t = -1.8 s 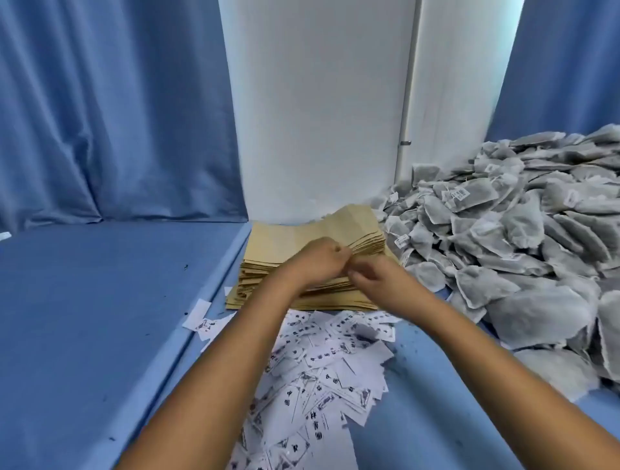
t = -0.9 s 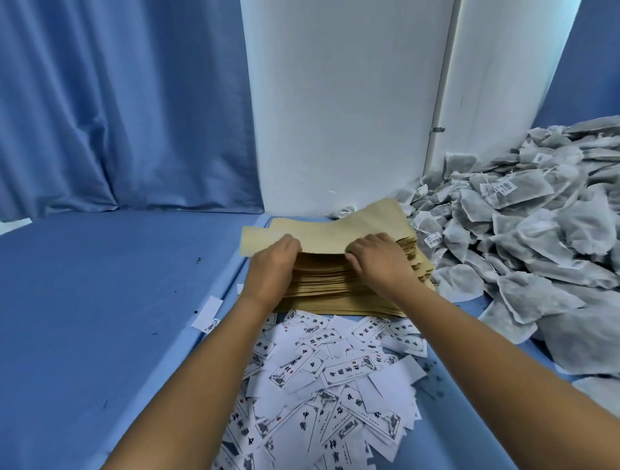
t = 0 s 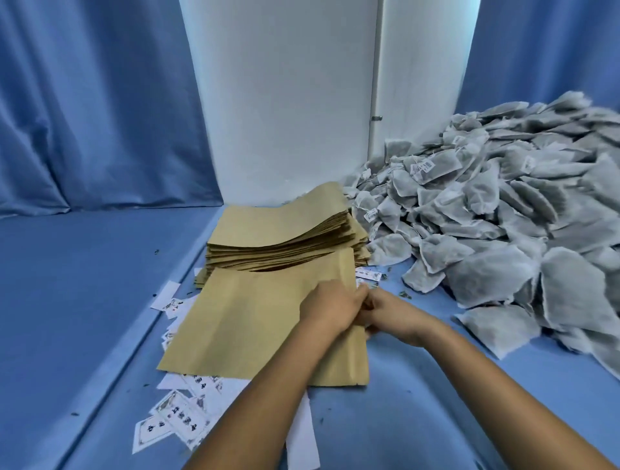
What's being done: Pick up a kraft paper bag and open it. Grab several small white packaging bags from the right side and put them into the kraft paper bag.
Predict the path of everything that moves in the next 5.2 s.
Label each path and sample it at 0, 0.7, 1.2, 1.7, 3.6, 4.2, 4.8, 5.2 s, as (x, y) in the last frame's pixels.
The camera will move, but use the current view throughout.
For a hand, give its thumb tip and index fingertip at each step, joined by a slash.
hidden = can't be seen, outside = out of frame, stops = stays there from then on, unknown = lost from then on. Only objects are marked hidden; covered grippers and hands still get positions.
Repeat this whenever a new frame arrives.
kraft paper bag with window: (271, 322) (290, 322) (290, 322) (286, 325) (326, 295) (328, 295) (323, 285) (312, 286)
handful of white sachets: hidden hidden hidden hidden (480, 265) (466, 257) (420, 238) (411, 255)
left hand: (363, 283)/(344, 307) (370, 290)/(355, 310) (369, 289)/(356, 309) (357, 298)/(347, 308) (429, 250)/(405, 266) (421, 251)/(406, 266) (411, 242)/(399, 255) (390, 225)/(382, 247)
right hand: (355, 323)/(348, 320) (367, 298)/(353, 307) (366, 294)/(351, 306) (363, 306)/(364, 311) (433, 268)/(427, 263) (470, 248)/(469, 233) (416, 248)/(416, 237) (395, 256)/(388, 257)

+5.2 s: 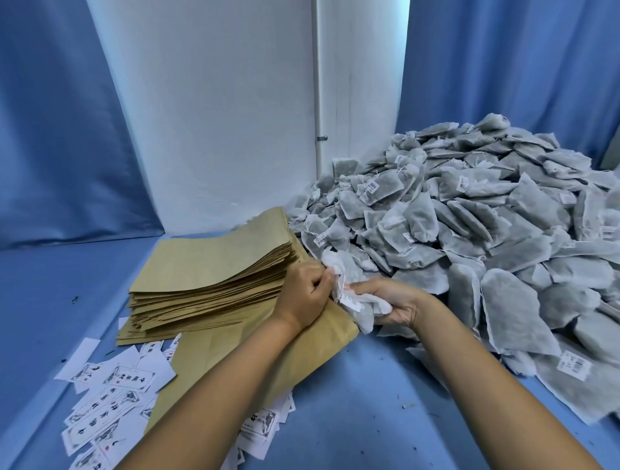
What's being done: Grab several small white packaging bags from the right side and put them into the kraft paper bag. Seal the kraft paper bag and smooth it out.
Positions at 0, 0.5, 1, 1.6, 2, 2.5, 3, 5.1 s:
kraft paper bag with window: (242, 347) (236, 349) (237, 344) (248, 356) (252, 357) (256, 352) (268, 347) (96, 401)
handful of white sachets: hidden hidden (392, 317) (418, 321) (378, 303) (357, 290) hidden hidden
left hand: (329, 263)/(322, 289) (320, 266)/(315, 292) (327, 261)/(314, 288) (337, 262)/(326, 289) (349, 272)/(336, 297) (331, 257)/(326, 286) (377, 274)/(359, 302) (226, 314)/(212, 336)
right hand: (340, 293)/(331, 296) (317, 312)/(300, 302) (357, 282)/(347, 282) (371, 316)/(384, 297) (384, 303)/(382, 287) (342, 311)/(337, 299) (349, 334)/(338, 328) (274, 360)/(270, 353)

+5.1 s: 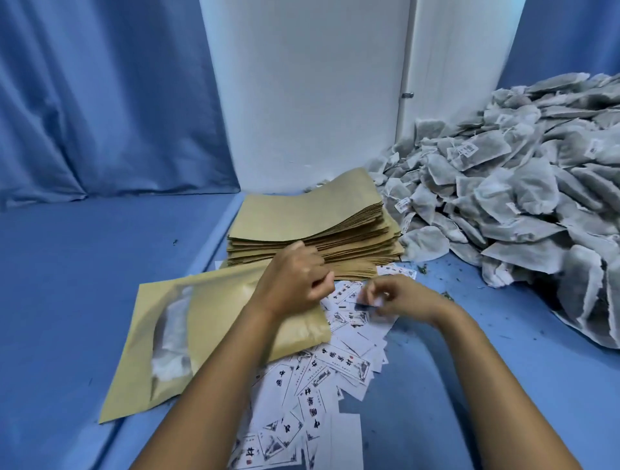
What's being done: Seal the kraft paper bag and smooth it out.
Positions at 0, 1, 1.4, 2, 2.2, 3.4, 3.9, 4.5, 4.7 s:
kraft paper bag with window: (221, 325) (263, 318) (261, 320) (278, 283) (305, 190) (337, 227) (332, 232) stops
left hand: (328, 264)/(314, 284) (367, 270)/(353, 306) (360, 266)/(352, 300) (400, 292)/(386, 306) (359, 255)/(344, 220) (332, 275)/(327, 270) (340, 286)/(328, 282) (338, 289)/(337, 291) (340, 293)/(339, 294)
right hand: (366, 315)/(365, 307) (323, 313)/(345, 339) (374, 279)/(362, 283) (355, 248)/(353, 252) (386, 199)/(374, 190) (368, 251)/(369, 256) (355, 267)/(357, 274) (341, 281)/(345, 279) (348, 280)/(351, 277)

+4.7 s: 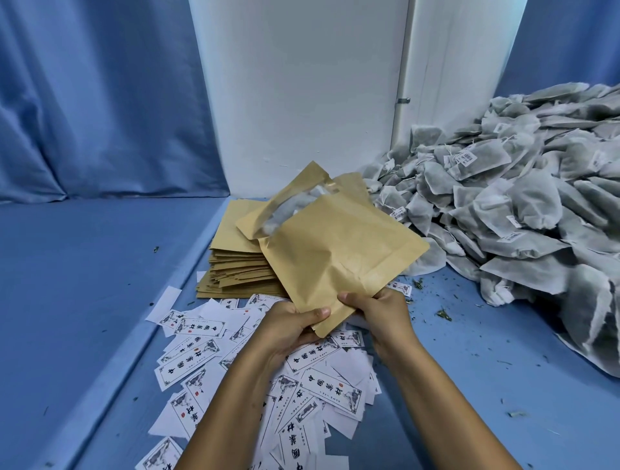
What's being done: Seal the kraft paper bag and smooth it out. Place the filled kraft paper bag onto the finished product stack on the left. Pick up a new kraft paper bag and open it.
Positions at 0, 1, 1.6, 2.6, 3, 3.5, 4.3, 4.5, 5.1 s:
kraft paper bag with window: (327, 246) (330, 247) (341, 241) (266, 222) (188, 187) (183, 213) stops
kraft paper bag with window: (231, 231) (231, 231) (231, 231) (231, 231) (231, 231) (288, 215) (282, 300) (291, 294) (303, 383)
left hand: (329, 312)/(328, 312) (332, 322)/(326, 326) (315, 306)/(312, 308) (202, 255)/(205, 237) (94, 228)/(68, 227) (202, 257)/(201, 260) (186, 291)/(170, 264) (341, 280)/(312, 272) (409, 315)/(400, 320)
right hand: (339, 298)/(342, 294) (384, 268)/(385, 264) (403, 263)/(403, 261) (299, 233)/(295, 230) (196, 210)/(195, 213) (296, 254)/(285, 259) (353, 277)/(361, 273) (374, 262)/(370, 254) (405, 300)/(391, 307)

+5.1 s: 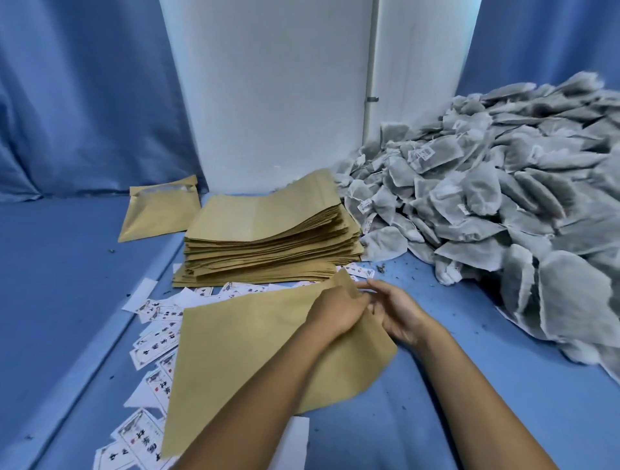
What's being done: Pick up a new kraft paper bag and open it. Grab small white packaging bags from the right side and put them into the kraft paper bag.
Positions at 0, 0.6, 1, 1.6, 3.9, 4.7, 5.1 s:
kraft paper bag with window: (266, 354) (268, 353) (268, 354) (273, 346) (360, 285) (364, 287) (379, 289)
left hand: (366, 294)/(361, 299) (351, 285)/(340, 310) (350, 287)/(340, 307) (346, 297)/(335, 307) (463, 224)/(423, 237) (425, 196)/(406, 231) (453, 206)/(429, 237)
right hand: (363, 280)/(350, 287) (351, 302)/(341, 286) (350, 303)/(340, 285) (351, 305)/(345, 308) (445, 255)/(453, 223) (457, 248)/(453, 255) (424, 275)/(413, 279)

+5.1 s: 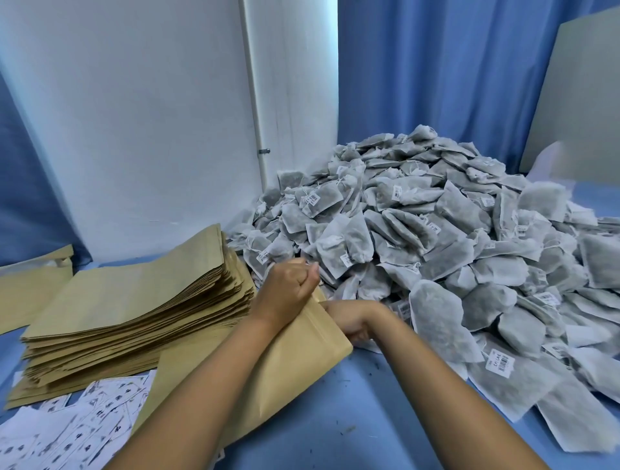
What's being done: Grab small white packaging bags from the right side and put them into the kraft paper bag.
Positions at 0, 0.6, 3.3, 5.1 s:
kraft paper bag with window: (247, 363) (259, 371) (208, 392) outside
left hand: (315, 257)/(300, 291) (360, 277)/(336, 305) (307, 311)/(290, 323) (136, 292)/(107, 323)
right hand: (307, 328)/(295, 337) (301, 292)/(329, 287) (359, 307)/(360, 302) (174, 320)/(159, 319)

